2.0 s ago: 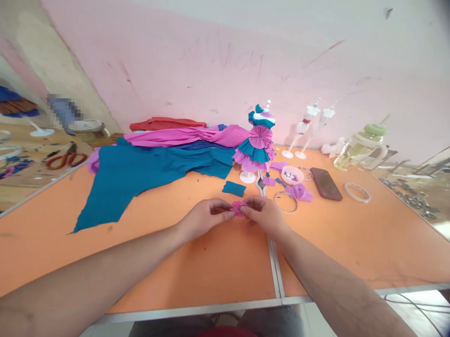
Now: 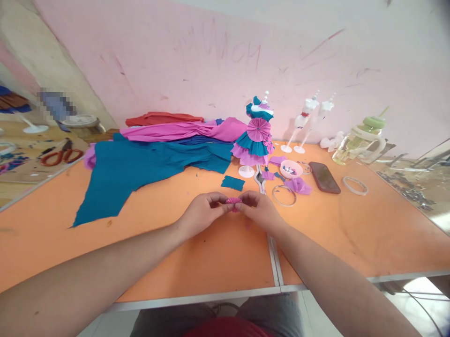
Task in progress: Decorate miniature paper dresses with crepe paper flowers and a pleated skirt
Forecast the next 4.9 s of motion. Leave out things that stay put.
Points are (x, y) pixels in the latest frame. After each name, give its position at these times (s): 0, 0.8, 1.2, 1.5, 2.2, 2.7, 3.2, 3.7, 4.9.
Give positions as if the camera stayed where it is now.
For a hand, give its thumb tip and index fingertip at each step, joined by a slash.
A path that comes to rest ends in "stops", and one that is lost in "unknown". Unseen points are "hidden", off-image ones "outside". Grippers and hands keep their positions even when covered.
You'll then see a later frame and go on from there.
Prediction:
left hand: (236, 204)/(235, 205) (236, 205)/(235, 205) (236, 205)/(237, 205) (236, 208)/(237, 208) (236, 211)/(237, 214) (236, 211)/(237, 213) (235, 208)/(234, 209) (236, 205)/(236, 202) (232, 199)/(234, 202)
right hand: (236, 205)/(236, 204) (235, 207)/(235, 207) (239, 205)/(234, 203) (240, 205)/(235, 203) (237, 210)/(238, 211) (240, 208)/(236, 210) (237, 206)/(241, 208) (237, 210)/(239, 211) (251, 205)/(242, 192)

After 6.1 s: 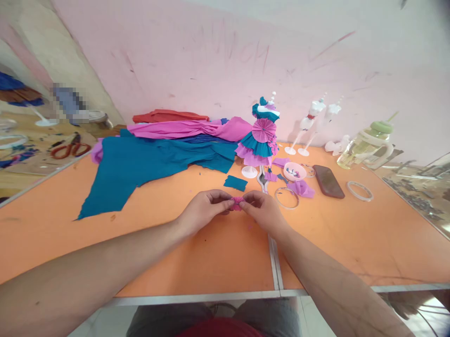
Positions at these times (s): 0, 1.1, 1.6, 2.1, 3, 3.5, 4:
small pink crepe paper flower: (238, 202) (293, 149) (281, 143) (277, 143) (275, 144) (278, 141) (278, 144)
mini mannequin in teal and pink pleated dress: (260, 138) (260, 138) (263, 135) (258, 135) (250, 136) (249, 135) (256, 137)
left hand: (236, 200)/(236, 202) (265, 119)/(250, 86) (285, 142)/(266, 103) unknown
right hand: (240, 202)/(240, 202) (301, 147)/(297, 148) (285, 146)/(282, 150) (279, 148)/(277, 152) (280, 149)/(284, 154) (280, 146)/(275, 149) (281, 143)/(274, 147)

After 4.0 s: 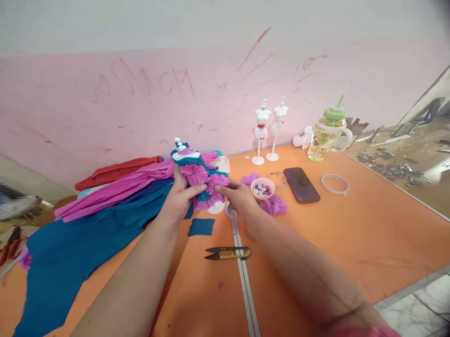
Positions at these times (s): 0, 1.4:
right hand: (214, 186)/(215, 185) (237, 173)/(240, 171)

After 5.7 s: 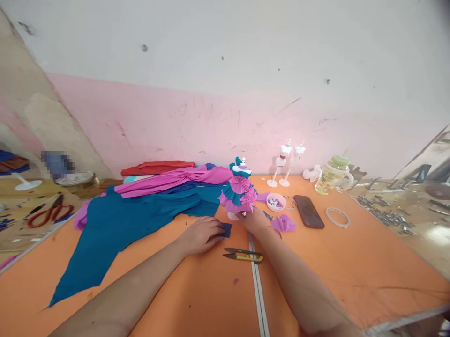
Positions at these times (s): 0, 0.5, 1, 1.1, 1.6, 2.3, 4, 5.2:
small pink crepe paper flower: (247, 200) (247, 200) (247, 200) (247, 200) (247, 203) (250, 202) (242, 217) (211, 246)
yellow and black thread snips: (245, 256) (245, 256) (245, 256) (245, 256) (245, 256) (245, 256) (245, 256) (239, 238)
right hand: (239, 212)/(243, 209) (238, 212)/(238, 209) (239, 212)/(242, 208) (240, 212)/(243, 207) (255, 204)/(254, 195) (251, 206)/(251, 204) (248, 220)/(247, 220) (242, 243)/(242, 246)

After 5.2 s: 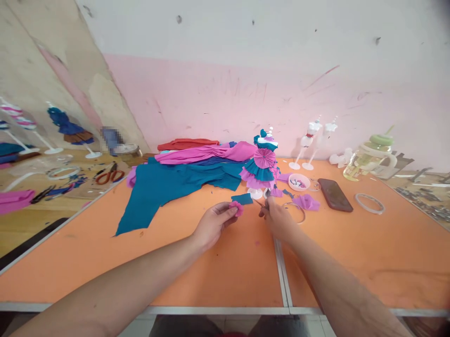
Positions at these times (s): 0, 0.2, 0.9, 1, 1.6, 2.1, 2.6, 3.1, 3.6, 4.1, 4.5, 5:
small pink crepe paper flower: (237, 209) (239, 208) (241, 217) (236, 209) (237, 213) (237, 214) (236, 211) (237, 214) (237, 218) (237, 215) (239, 221) (241, 226)
yellow and black thread snips: (263, 206) (267, 206) (264, 208) (257, 206) (243, 215) (244, 217) (244, 215) (243, 217) (244, 218) (246, 219) (246, 224) hidden
left hand: (236, 208)/(237, 206) (239, 209)/(239, 205) (243, 217)/(245, 216) (237, 211)/(239, 208) (238, 214)/(241, 212) (239, 215)/(242, 213) (238, 213)/(241, 212) (235, 211)/(240, 214) (238, 215)/(242, 216) (236, 214)/(239, 214) (241, 220)/(243, 221) (243, 225)/(244, 226)
right hand: (266, 209)/(267, 212) (259, 208)/(261, 204) (256, 209)/(256, 203) (257, 208)/(253, 209) (246, 216)/(244, 225) (246, 215)/(245, 225) (246, 216)/(249, 227) (245, 217)/(249, 229) (246, 218)/(250, 228) (249, 216)/(251, 230) (248, 219)/(247, 233) (247, 224)/(249, 235)

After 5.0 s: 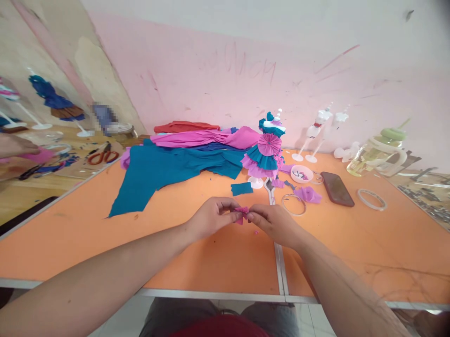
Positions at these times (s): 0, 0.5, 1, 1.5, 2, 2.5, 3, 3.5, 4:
small pink crepe paper flower: (242, 214) (240, 208) stops
left hand: (245, 213)/(245, 215) (245, 214)/(244, 204) (242, 209)/(245, 207) (242, 209)/(245, 206) (242, 209)/(244, 206) (240, 205)/(241, 205) (242, 210)/(242, 211) stops

